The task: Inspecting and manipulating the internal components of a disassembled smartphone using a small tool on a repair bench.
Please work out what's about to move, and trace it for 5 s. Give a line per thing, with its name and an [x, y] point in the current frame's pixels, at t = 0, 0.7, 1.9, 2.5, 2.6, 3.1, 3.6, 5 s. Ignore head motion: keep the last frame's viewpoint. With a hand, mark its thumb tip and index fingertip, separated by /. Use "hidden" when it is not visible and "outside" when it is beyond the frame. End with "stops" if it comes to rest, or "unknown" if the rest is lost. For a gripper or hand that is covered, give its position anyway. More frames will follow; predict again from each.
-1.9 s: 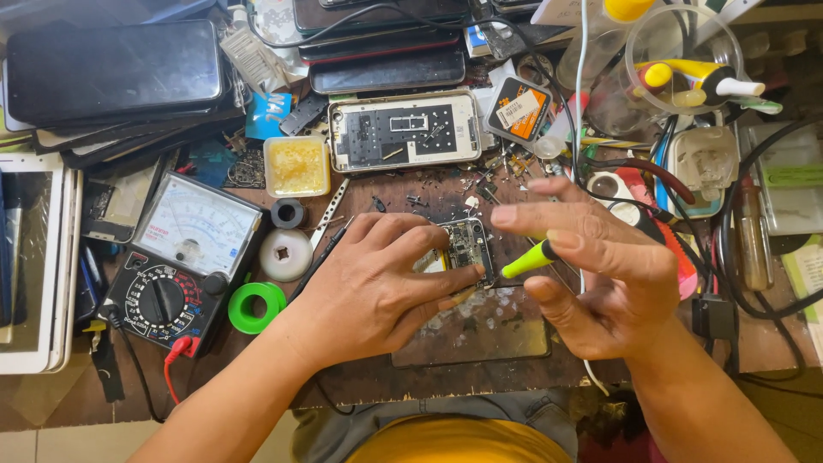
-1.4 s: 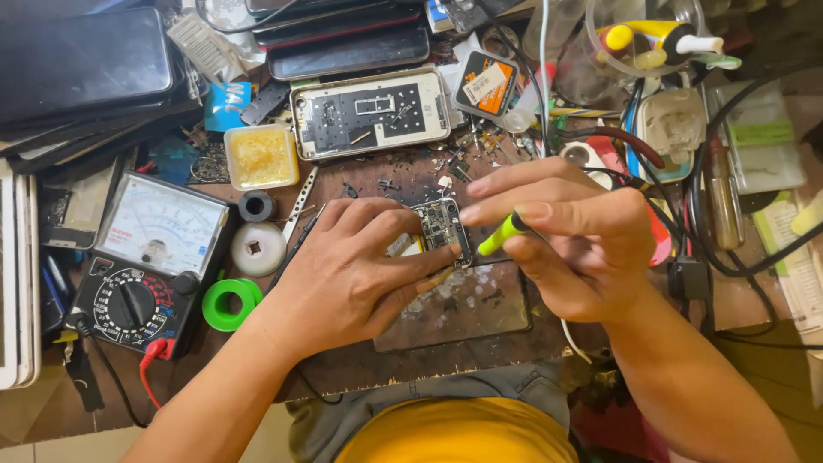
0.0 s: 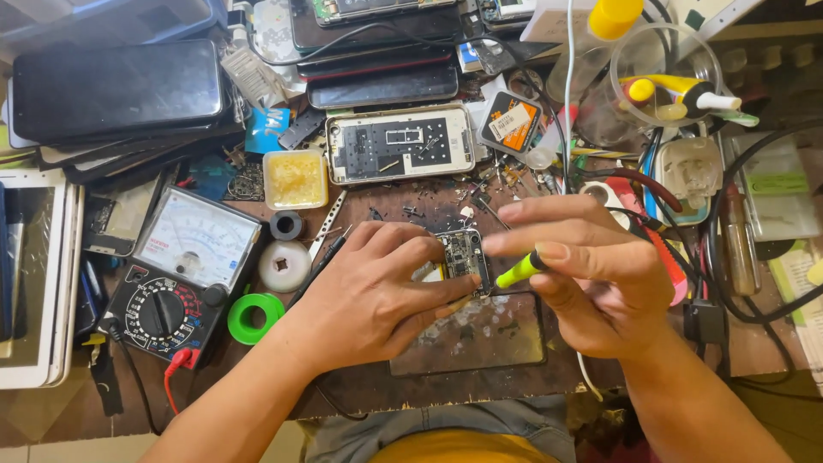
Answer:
lime green precision screwdriver: [519, 271] [513, 269] [515, 277] [519, 275] [511, 273] [527, 271] [527, 271] [543, 125]
left hand: [448, 308]/[475, 286] [444, 310]/[473, 288] [446, 303]/[473, 284] [445, 304]/[475, 282] [446, 304]/[475, 282] [447, 304]/[477, 282] [451, 303]/[478, 281] [431, 272]/[415, 264]
right hand: [547, 280]/[546, 255] [539, 285]/[547, 255] [532, 295]/[561, 265] [526, 294]/[553, 261] [532, 283]/[548, 256] [524, 292]/[559, 261] [519, 287]/[547, 260] [526, 131]/[591, 103]

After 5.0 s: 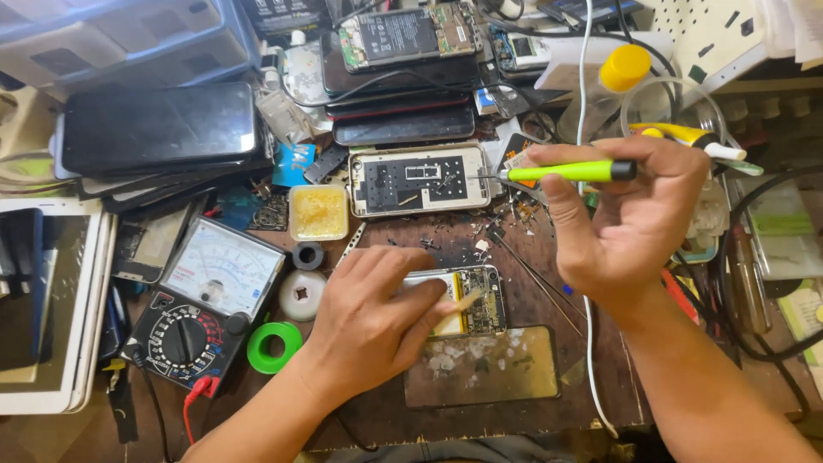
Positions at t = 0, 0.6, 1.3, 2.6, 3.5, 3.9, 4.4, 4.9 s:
lime green precision screwdriver: [563, 171] [542, 169] [526, 170] [550, 237] [535, 240] stops
left hand: [453, 304]/[436, 295] [410, 251]/[406, 245] [409, 250]/[401, 247] [442, 272]/[430, 264] [433, 267]/[419, 271] stops
right hand: [547, 175]/[609, 154] [526, 173]/[563, 156] [514, 175]/[545, 158] [531, 239]/[575, 198] [519, 248]/[553, 202] [513, 249]/[549, 203] stops

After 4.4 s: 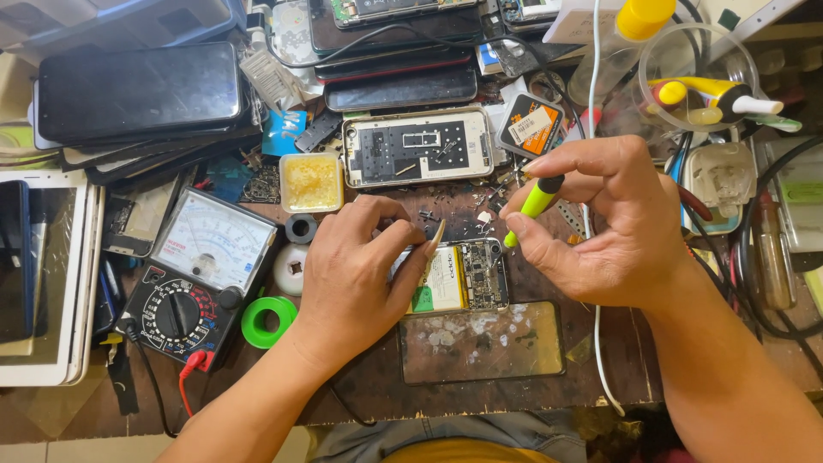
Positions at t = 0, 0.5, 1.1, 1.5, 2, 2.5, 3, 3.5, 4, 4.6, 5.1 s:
lime green precision screwdriver: [532, 206] [532, 207] [513, 236] [516, 246] [530, 238] [520, 238] [520, 240] [520, 246] [522, 241] [521, 243] [512, 236]
right hand: [512, 216]/[550, 163] [512, 216]/[547, 168] [506, 253]/[518, 217] [522, 252]/[550, 238] [517, 259]/[562, 227] [512, 251]/[550, 229] [526, 253]/[553, 228] [512, 273]/[548, 237] [508, 260]/[553, 239] [508, 257]/[551, 240] [507, 260]/[543, 223]

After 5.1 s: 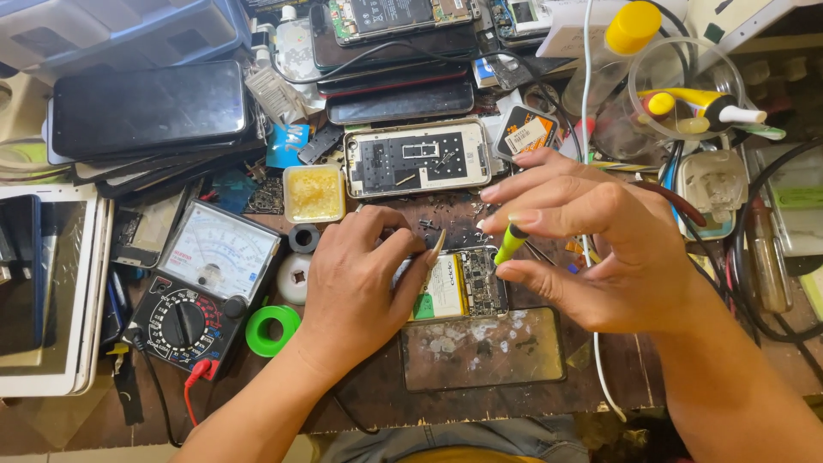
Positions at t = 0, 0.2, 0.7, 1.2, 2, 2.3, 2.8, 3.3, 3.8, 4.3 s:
lime green precision screwdriver: [509, 243] [517, 238] [613, 150] [526, 157] [514, 160] [541, 176] [513, 227] [507, 236] stops
left hand: [429, 247]/[411, 254] [429, 247]/[411, 254] [429, 247]/[406, 255] [429, 249]/[408, 254] [428, 249]/[409, 254] [430, 248]/[418, 240] [435, 250]/[422, 236] [433, 247]/[423, 242] stops
right hand: [505, 267]/[538, 231] [515, 253]/[553, 225] [597, 160]/[679, 106] [522, 168]/[569, 149] [513, 164]/[551, 147] [543, 185]/[591, 161] [525, 233]/[563, 207] [518, 246]/[552, 217] [520, 246]/[556, 216] [512, 245]/[547, 216]

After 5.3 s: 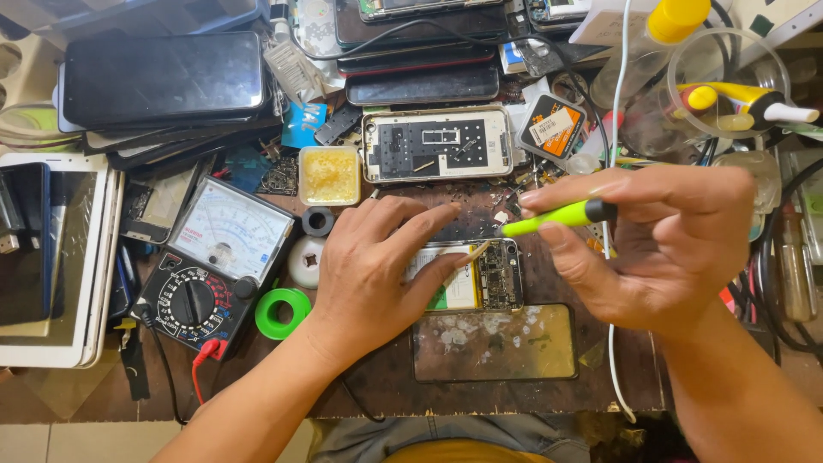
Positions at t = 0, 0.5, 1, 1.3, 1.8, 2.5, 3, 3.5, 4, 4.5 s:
lime green precision screwdriver: [553, 219] [639, 200] [613, 238] [589, 251] [576, 259] [569, 260] [560, 274] [556, 268] [558, 268] [564, 266]
left hand: [466, 250]/[455, 209] [494, 323]/[452, 265] [489, 317]/[457, 262] [491, 317]/[452, 262] stops
right hand: [549, 226]/[603, 186] [640, 188]/[733, 170] [613, 233]/[675, 207] [592, 251]/[642, 219] [567, 263]/[611, 231] [563, 267]/[611, 235] [553, 296]/[616, 272] [562, 278]/[607, 258] [566, 281]/[603, 262] [558, 279]/[607, 256]

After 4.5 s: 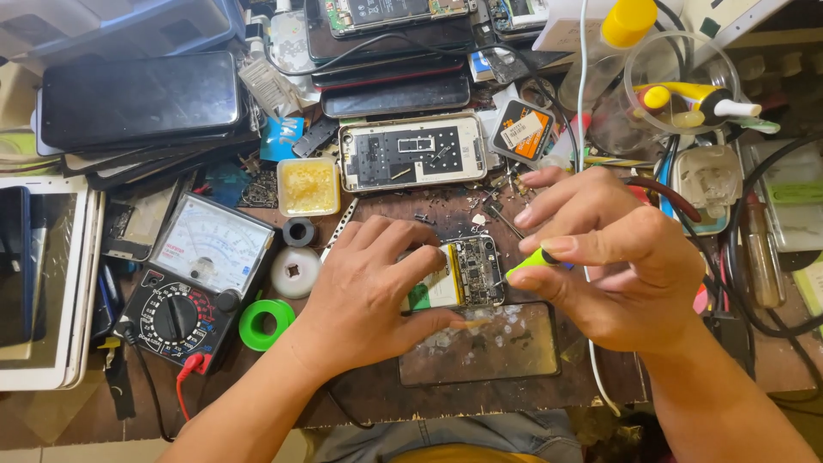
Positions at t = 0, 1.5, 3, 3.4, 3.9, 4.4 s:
lime green precision screwdriver: [529, 264] [521, 269] [552, 197] [551, 139] [550, 128] [555, 138]
left hand: [471, 316]/[428, 266] [465, 333]/[454, 300] [466, 317]/[431, 282] [450, 277]/[416, 260] [431, 252]/[414, 241] [464, 309]/[434, 259]
right hand: [525, 276]/[566, 252] [518, 284]/[556, 259] [528, 211]/[583, 167] [524, 146]/[583, 111] [534, 127]/[591, 104] [535, 141]/[587, 121]

